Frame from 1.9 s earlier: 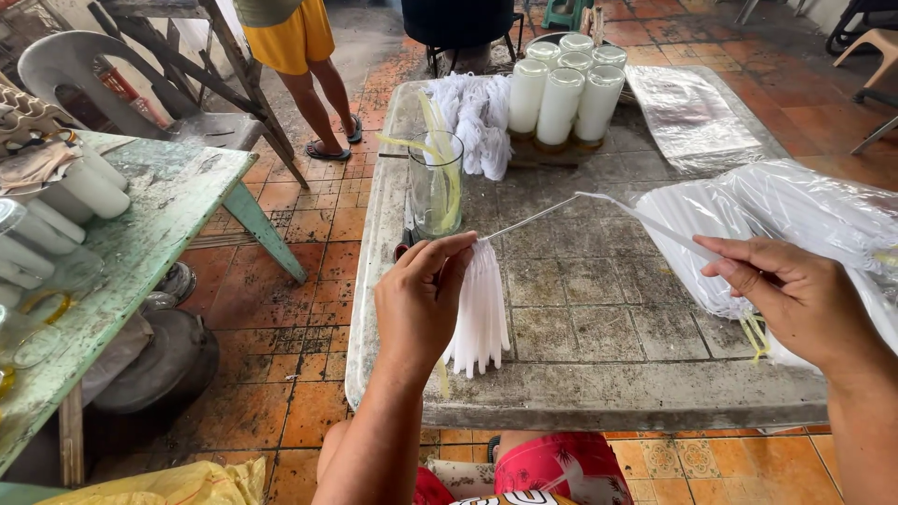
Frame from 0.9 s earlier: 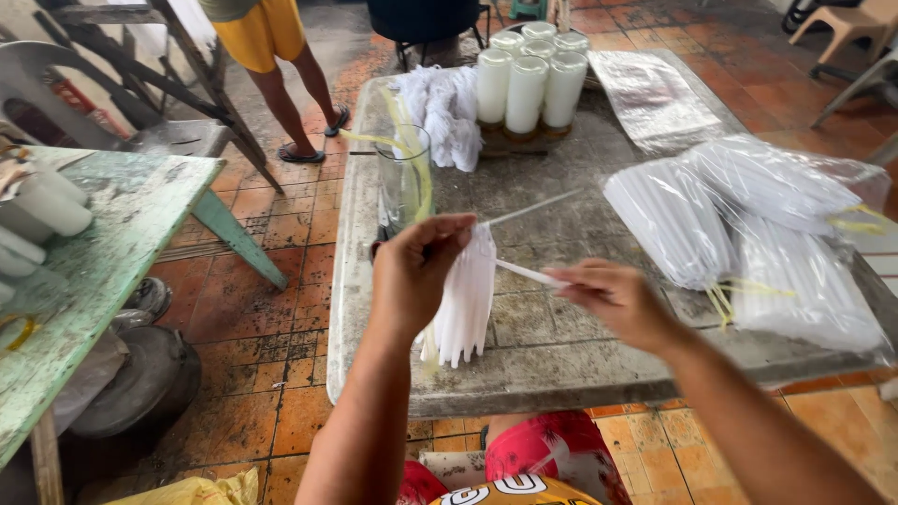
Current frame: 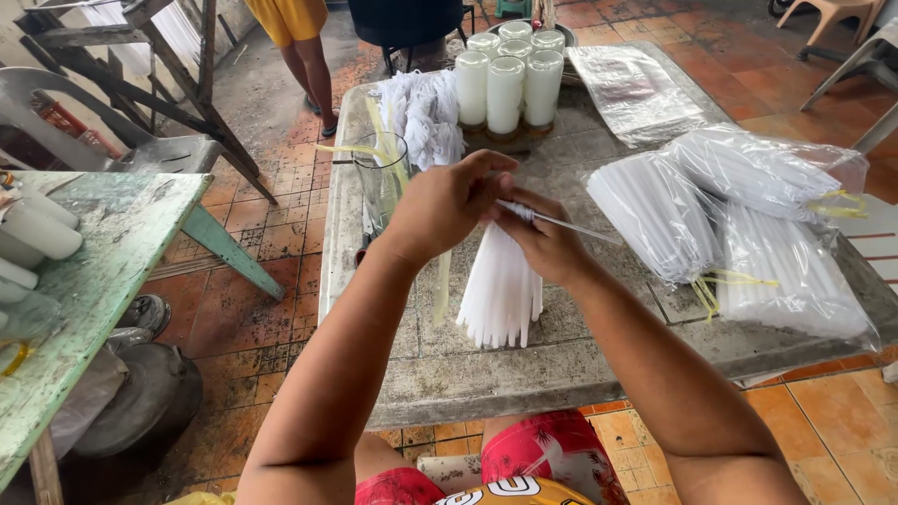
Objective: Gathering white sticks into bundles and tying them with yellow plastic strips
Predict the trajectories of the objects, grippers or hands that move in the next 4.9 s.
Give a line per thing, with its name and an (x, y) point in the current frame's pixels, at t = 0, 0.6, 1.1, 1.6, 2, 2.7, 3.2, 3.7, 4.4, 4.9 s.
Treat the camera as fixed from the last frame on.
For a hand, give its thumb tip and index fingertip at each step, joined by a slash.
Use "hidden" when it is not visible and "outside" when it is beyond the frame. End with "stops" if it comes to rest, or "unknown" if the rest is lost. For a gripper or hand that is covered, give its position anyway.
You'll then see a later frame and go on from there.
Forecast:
bundle of white sticks: (501, 281) (495, 272) (499, 280) (505, 281) (501, 277) (507, 273) (500, 285) (493, 290) (480, 301) (493, 298)
thin metal rod: (558, 223) (558, 230) (622, 279) (442, 213) (440, 267) (444, 263) (447, 260) hidden hidden hidden
yellow plastic strip: (442, 285) (482, 177) (559, 227) (583, 246) (585, 239) (568, 164) (521, 175) (505, 167) (493, 192) (543, 136)
left hand: (501, 177)/(510, 162) (647, 284)/(640, 290) (731, 369)/(751, 370) (515, 324)/(532, 300) (450, 312)/(454, 316) (537, 151)/(531, 138) (538, 150)/(538, 138) (517, 152)/(494, 89) (510, 157)/(509, 150) (535, 173)/(516, 129)
right hand: (484, 209)/(481, 203) (499, 200)/(498, 200) (497, 196)/(494, 166) (505, 187)/(494, 166) (516, 186)/(522, 136) (539, 144)/(514, 135) (503, 183)/(498, 165) (510, 193)/(501, 182) (496, 196)/(481, 186) (517, 150)/(518, 138)

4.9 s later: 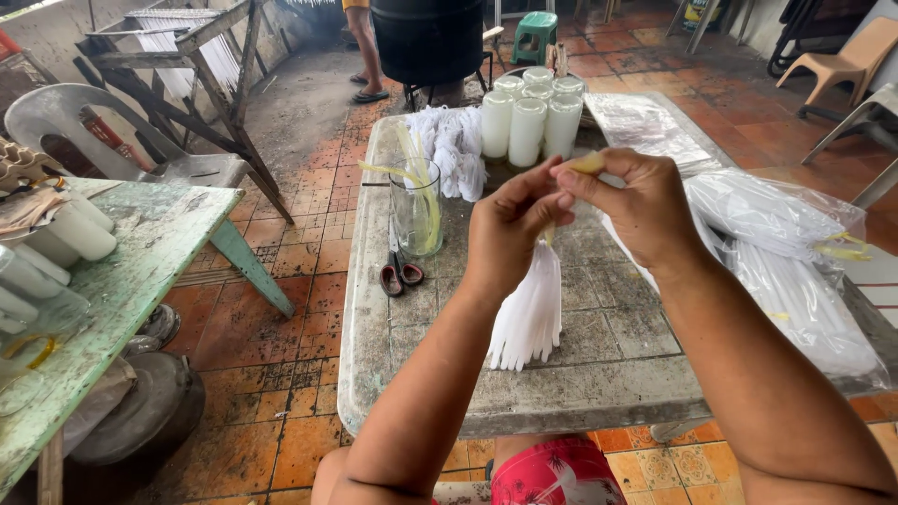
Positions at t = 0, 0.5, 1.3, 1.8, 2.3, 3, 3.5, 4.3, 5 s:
bundle of white sticks: (529, 309) (522, 313) (539, 311) (540, 297) (543, 295) (549, 301) (528, 300) (530, 306) (589, 164)
yellow plastic strip: (582, 166) (584, 182) (602, 184) (613, 207) (554, 207) (547, 214) (543, 206) (566, 207) (628, 90)
left hand: (574, 198)/(557, 160) (580, 186)/(583, 185) (598, 189)/(596, 181) (616, 204)/(619, 199) (557, 210)/(556, 213) (541, 213)/(545, 208) (541, 212)/(543, 205) (562, 214)/(560, 213) (433, 351)/(433, 339)
right hand: (560, 176)/(561, 167) (588, 182)/(591, 177) (607, 168)/(616, 172) (606, 206)/(589, 218) (565, 220)/(567, 220) (560, 212)/(560, 212) (552, 215)/(556, 211) (585, 189)/(585, 199) unknown

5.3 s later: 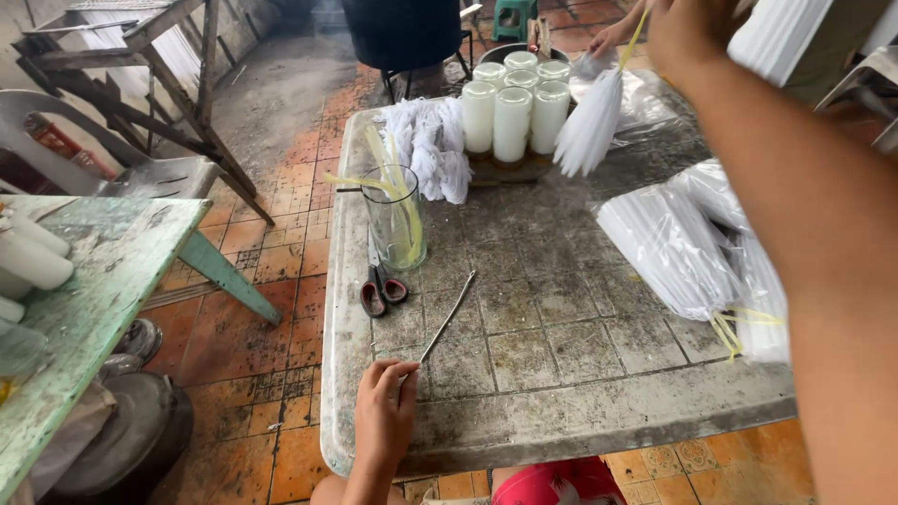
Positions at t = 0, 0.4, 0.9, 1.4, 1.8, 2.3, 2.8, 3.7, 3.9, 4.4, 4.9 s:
bundle of white sticks: (591, 123) (555, 180) (580, 205) stops
thin metal rod: (448, 318) (444, 319) (458, 304) (442, 271) (434, 281) stops
yellow plastic strip: (634, 38) (546, 213) (562, 274) (562, 274) (562, 274) (562, 274) (562, 274) (562, 274) (562, 274) (562, 274) hidden
plastic bag of white sticks with yellow ties: (671, 250) (671, 250) (671, 250) (671, 250) (671, 250) (651, 320) (595, 370) (500, 366) (513, 346) (510, 366) (503, 380)
left hand: (413, 375)/(416, 367) (415, 375)/(419, 367) (439, 337)/(428, 337) (439, 310)/(435, 306) (452, 319)/(455, 311) (521, 378)/(515, 345) (470, 381)/(464, 362) (507, 433)/(474, 346) (524, 418)/(470, 334) (533, 390)/(479, 304) (511, 340)/(506, 305)
right hand: (652, 13)/(660, 14) (561, 200)/(566, 200) (513, 378)/(522, 358) (551, 377)/(551, 363) (732, 297)/(749, 276) (616, 322)/(623, 327) (519, 368)/(511, 352) (496, 441)/(531, 356) (518, 416)/(523, 343) (510, 390)/(526, 299) (499, 376)/(522, 286)

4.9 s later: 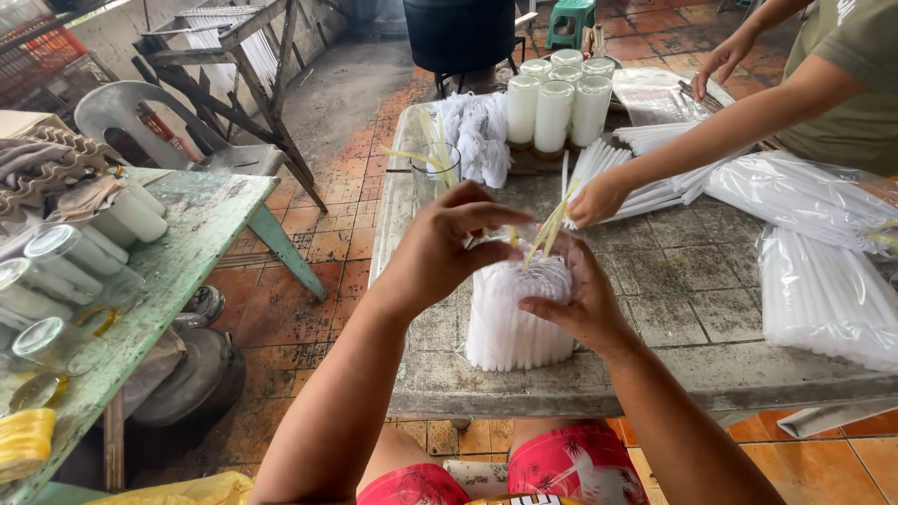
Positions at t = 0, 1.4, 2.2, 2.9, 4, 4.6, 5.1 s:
plastic bag of white sticks with yellow ties: (519, 306) (521, 300) (518, 310) (518, 312) (519, 319) (520, 330) (525, 336)
left hand: (523, 248)/(521, 221) (508, 321)/(470, 212) (528, 284)/(505, 209) (520, 332)/(513, 235) (548, 285)/(549, 264) (554, 316)/(551, 279) (566, 297)/(566, 285)
right hand: (516, 305)/(542, 231) (584, 236)/(571, 252) (509, 305)/(521, 242) (513, 291)/(520, 256) (570, 308)/(559, 254) (529, 274)/(537, 270) (533, 326)/(544, 197)

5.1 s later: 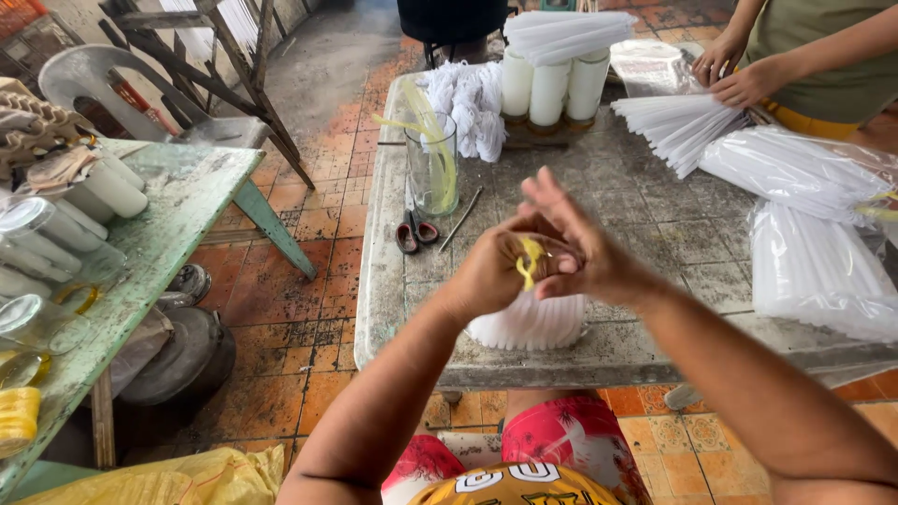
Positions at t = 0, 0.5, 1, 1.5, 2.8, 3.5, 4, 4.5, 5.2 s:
left hand: (573, 269)/(572, 257) (579, 266)/(592, 225) (531, 274)/(532, 204) (529, 173)/(529, 188) (498, 218)/(476, 180) (495, 294)/(507, 210) (544, 302)/(549, 240) (552, 278)/(558, 248) (568, 283)/(565, 260)
right hand: (539, 299)/(550, 168) (510, 301)/(492, 276) (490, 277)/(484, 276) (493, 270)/(489, 263) (494, 261)/(495, 254) (495, 276)/(501, 264) (502, 251)/(523, 249) (567, 277)/(545, 208) (531, 253)/(540, 255)

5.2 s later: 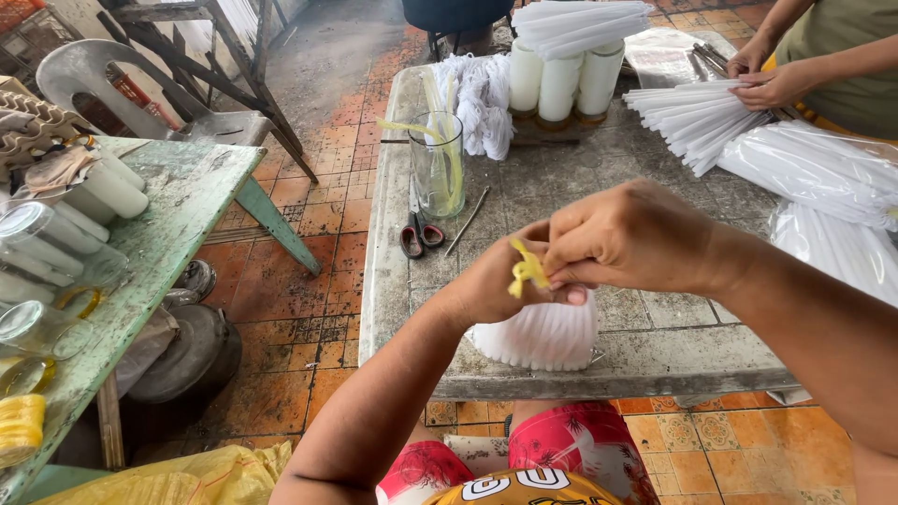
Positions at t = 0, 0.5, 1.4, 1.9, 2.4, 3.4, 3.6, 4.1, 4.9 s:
plastic bag of white sticks with yellow ties: (536, 323) (537, 329) (537, 336) (532, 325) (528, 294) (533, 294) (537, 289) stops
yellow plastic strip: (432, 135) (432, 135) (432, 135) (432, 135) (432, 135) (416, 136) (416, 109) (420, 80) (417, 207)
left hand: (583, 302)/(580, 276) (580, 300)/(570, 272) (604, 309)/(602, 252) (397, 181)/(413, 180) (382, 120)/(377, 133) (394, 79)/(390, 80) (392, 52)/(390, 45) (396, 25)/(396, 20) (430, 166)/(411, 99)
right hand: (543, 272)/(554, 274) (537, 324)/(525, 227) (512, 314)/(499, 288) (530, 271)/(539, 300) (523, 232)/(545, 267) (534, 229)/(539, 261) (540, 226)/(544, 258) (537, 227)/(520, 238) (532, 223)/(542, 260)

